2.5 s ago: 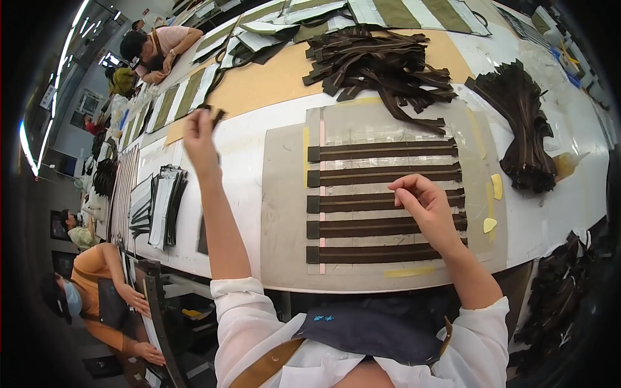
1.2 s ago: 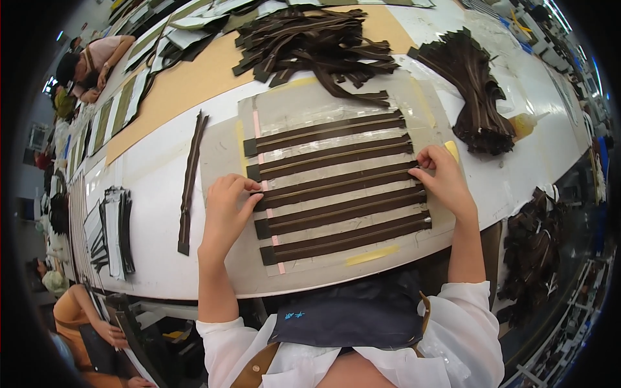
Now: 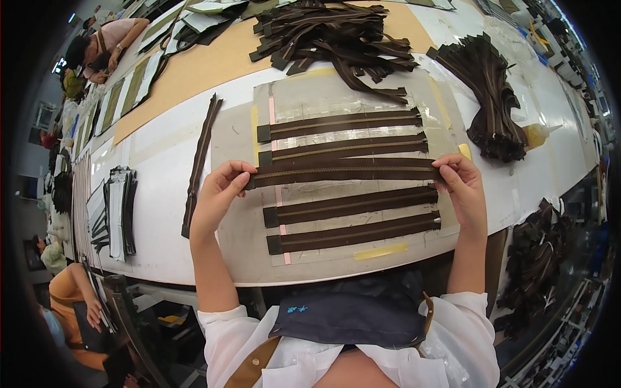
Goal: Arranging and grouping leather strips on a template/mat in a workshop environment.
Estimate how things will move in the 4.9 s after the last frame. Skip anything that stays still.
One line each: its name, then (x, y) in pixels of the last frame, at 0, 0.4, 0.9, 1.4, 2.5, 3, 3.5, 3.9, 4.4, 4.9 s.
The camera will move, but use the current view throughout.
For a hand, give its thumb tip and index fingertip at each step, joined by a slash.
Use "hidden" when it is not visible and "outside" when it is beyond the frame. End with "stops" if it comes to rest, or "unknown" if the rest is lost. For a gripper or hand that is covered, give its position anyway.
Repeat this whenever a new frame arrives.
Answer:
brown zipper strip with dark end tab: (344, 170) (353, 152) (346, 171) stops
left hand: (248, 174)/(254, 173) (258, 185)/(264, 169) (258, 173)/(258, 174) (270, 186)/(261, 177) (271, 187)/(262, 180) unknown
right hand: (442, 168)/(436, 163) (445, 173)/(442, 157) (431, 160)/(431, 155) (433, 160)/(434, 156) (432, 163)/(431, 162) stops

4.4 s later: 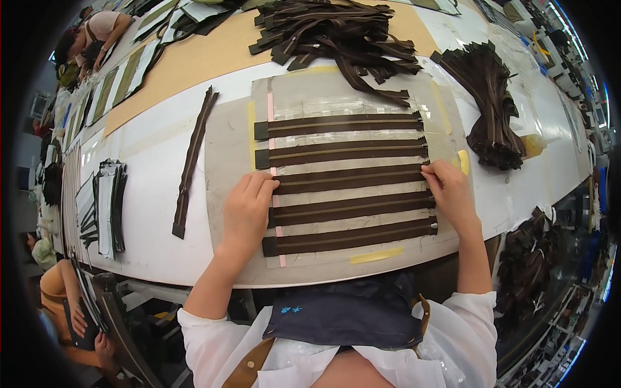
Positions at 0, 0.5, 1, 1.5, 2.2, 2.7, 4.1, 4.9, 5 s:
left hand: (267, 194)/(274, 185) (261, 209)/(276, 183) (255, 211)/(265, 180) (262, 210)/(276, 183) stops
right hand: (427, 172)/(432, 172) (430, 170)/(434, 171) (431, 171)/(435, 171) (431, 172)/(435, 171) (428, 174)/(432, 172) (427, 174)/(431, 171) (426, 174)/(432, 160) (371, 229)/(378, 170) (373, 228)/(383, 169)

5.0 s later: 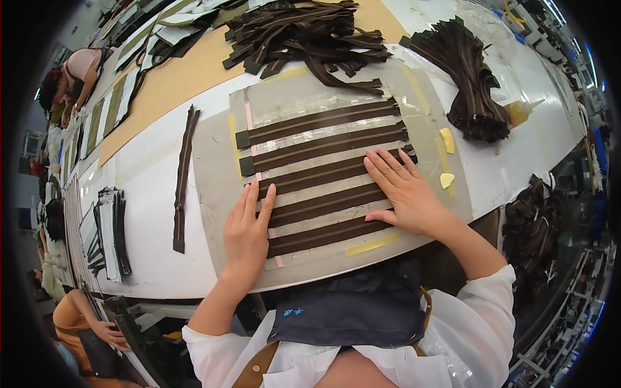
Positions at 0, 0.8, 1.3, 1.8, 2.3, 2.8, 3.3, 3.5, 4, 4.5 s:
brown zipper strip with dark end tab: (325, 145) (325, 145) (326, 145) (313, 137) (304, 155) (299, 165) (304, 168) (304, 169) (301, 170) (298, 166)
left hand: (256, 216)/(271, 186) (243, 196)/(255, 177) (266, 168)/(265, 147) (223, 166)/(229, 156) (252, 182)/(251, 141) (337, 150)/(338, 148) (337, 154)/(337, 152) stops
right hand: (366, 218)/(367, 159) (425, 136)/(425, 131) (399, 143)/(401, 131) (406, 123)/(394, 110) (366, 139)/(362, 126) (355, 144)/(343, 127) (356, 147)/(354, 139) (356, 150)/(358, 143) (360, 151)/(356, 149) (359, 153)/(355, 151)

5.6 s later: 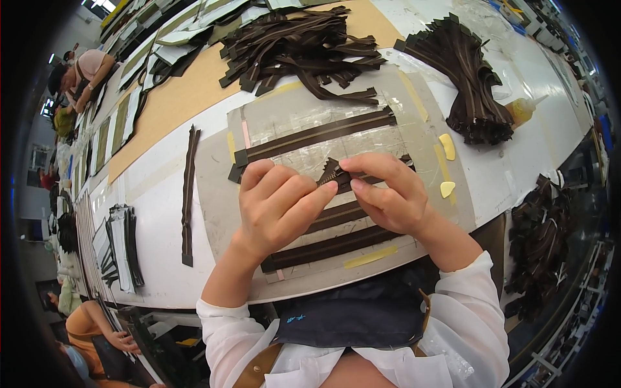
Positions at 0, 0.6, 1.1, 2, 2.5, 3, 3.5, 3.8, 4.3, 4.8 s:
brown zipper strip with dark end tab: (323, 178) (299, 184) (289, 155) (296, 159) (313, 165) (316, 165) stops
left hand: (321, 193)/(330, 186) (326, 185)/(310, 172) (219, 185)/(213, 177) (228, 182)/(225, 172) (250, 182)/(244, 175) (253, 182)/(247, 176) (251, 201)/(252, 175) stops
right hand: (355, 183)/(359, 184) (357, 162)/(361, 154) (385, 117)/(374, 117) (402, 118)/(393, 102) (402, 135)/(399, 131) (404, 138)/(403, 133) (404, 138)/(403, 135) (404, 134)/(405, 131) (403, 138)/(404, 136) (403, 140)/(407, 139)

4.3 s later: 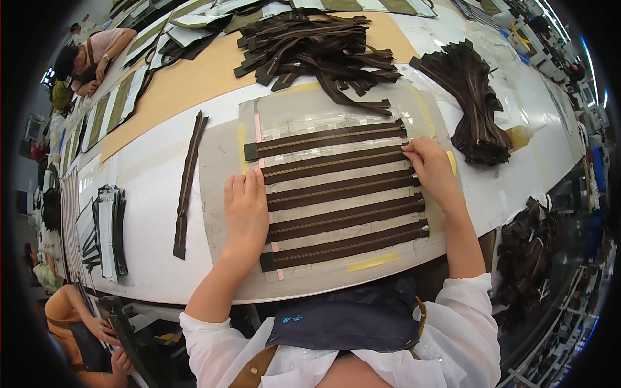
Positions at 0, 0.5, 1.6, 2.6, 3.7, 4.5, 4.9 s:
left hand: (255, 195)/(256, 170) (255, 195)/(255, 170) (247, 202)/(260, 175) (252, 197)/(257, 175) (242, 157)/(240, 148) (244, 160)/(248, 151) (250, 159)/(255, 151)
right hand: (411, 151)/(412, 149) (410, 153)/(414, 153) (409, 157)/(410, 152) (380, 195)/(379, 152) (413, 125)/(412, 104) (407, 132)/(403, 124) (412, 130)/(407, 124)

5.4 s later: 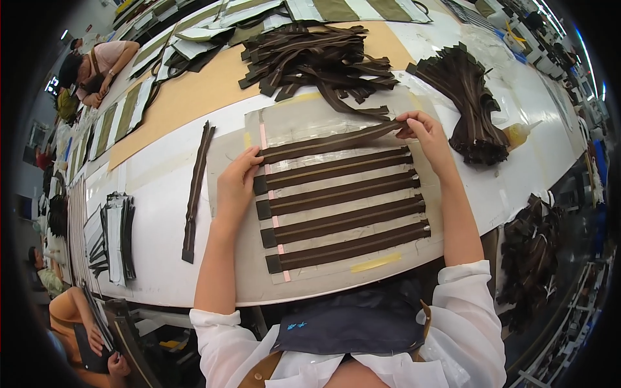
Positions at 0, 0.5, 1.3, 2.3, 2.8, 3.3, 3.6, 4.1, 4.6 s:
right hand: (406, 122)/(400, 120) (401, 129)/(397, 123) (404, 131)/(402, 129) (401, 133)/(397, 131) (403, 134)/(402, 129) (401, 136)/(401, 127) (390, 137)/(392, 120) (290, 197)/(281, 149) (359, 166)/(359, 126)

